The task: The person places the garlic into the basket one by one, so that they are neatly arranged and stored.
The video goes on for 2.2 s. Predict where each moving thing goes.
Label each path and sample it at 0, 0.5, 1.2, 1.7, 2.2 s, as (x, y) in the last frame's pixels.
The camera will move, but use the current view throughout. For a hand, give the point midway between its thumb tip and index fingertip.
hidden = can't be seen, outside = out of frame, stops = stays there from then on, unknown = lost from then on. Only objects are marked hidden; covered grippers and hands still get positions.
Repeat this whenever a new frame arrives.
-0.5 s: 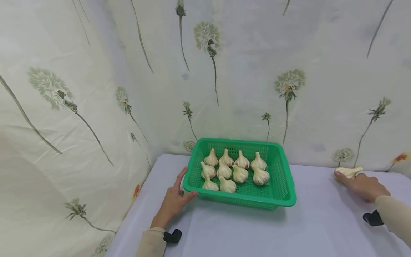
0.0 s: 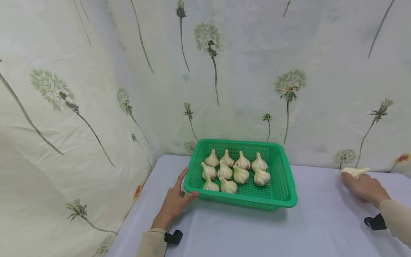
white garlic bulb: hidden hidden (301, 154) (269, 156) (252, 170)

